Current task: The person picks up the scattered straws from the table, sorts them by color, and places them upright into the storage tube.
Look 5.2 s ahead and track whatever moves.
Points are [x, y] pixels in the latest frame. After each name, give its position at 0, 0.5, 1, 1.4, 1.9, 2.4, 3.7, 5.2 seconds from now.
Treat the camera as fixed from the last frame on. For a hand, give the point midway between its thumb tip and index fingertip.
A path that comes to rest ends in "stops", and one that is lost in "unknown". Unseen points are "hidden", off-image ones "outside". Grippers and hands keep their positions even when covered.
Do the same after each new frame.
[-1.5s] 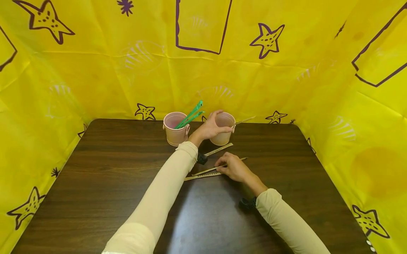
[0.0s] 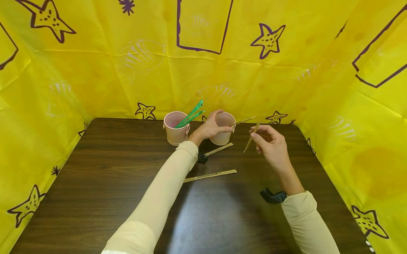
tan paper-wrapped straw: [251, 138] [267, 115] [249, 119] [240, 119] [235, 123] [234, 124] hidden hidden
tan paper-wrapped straw: [210, 176] [210, 176] [210, 176] [210, 176] [210, 176] [210, 176] [209, 177] [237, 143]
right hand: [250, 132] [261, 114] [244, 116] [236, 117] [235, 118] [242, 123] [202, 184] [235, 144]

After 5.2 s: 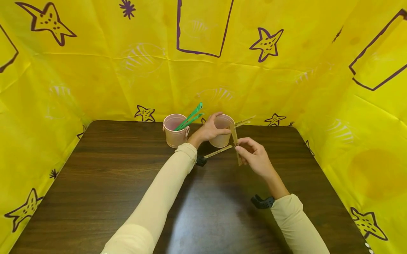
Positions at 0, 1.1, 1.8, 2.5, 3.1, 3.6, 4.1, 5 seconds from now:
tan paper-wrapped straw: [237, 145] [249, 120] [240, 122] [236, 123] stops
tan paper-wrapped straw: [212, 155] [212, 155] [212, 155] [212, 155] [211, 155] [213, 166] [221, 174] [228, 165]
right hand: [234, 146] [244, 119] [236, 121] [226, 144] [201, 161] [205, 171] [213, 181] [224, 168]

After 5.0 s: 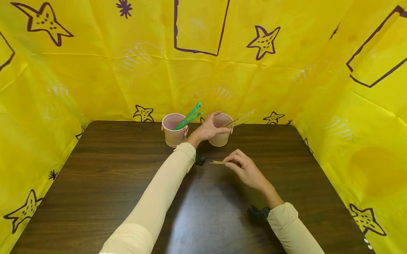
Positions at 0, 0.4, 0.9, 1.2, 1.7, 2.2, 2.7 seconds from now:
tan paper-wrapped straw: [227, 163] [245, 149] [265, 127] [253, 124] [239, 120] [234, 120] [233, 120]
right hand: [223, 166] [241, 150] [267, 127] [256, 122] [239, 117] [230, 121] [232, 125]

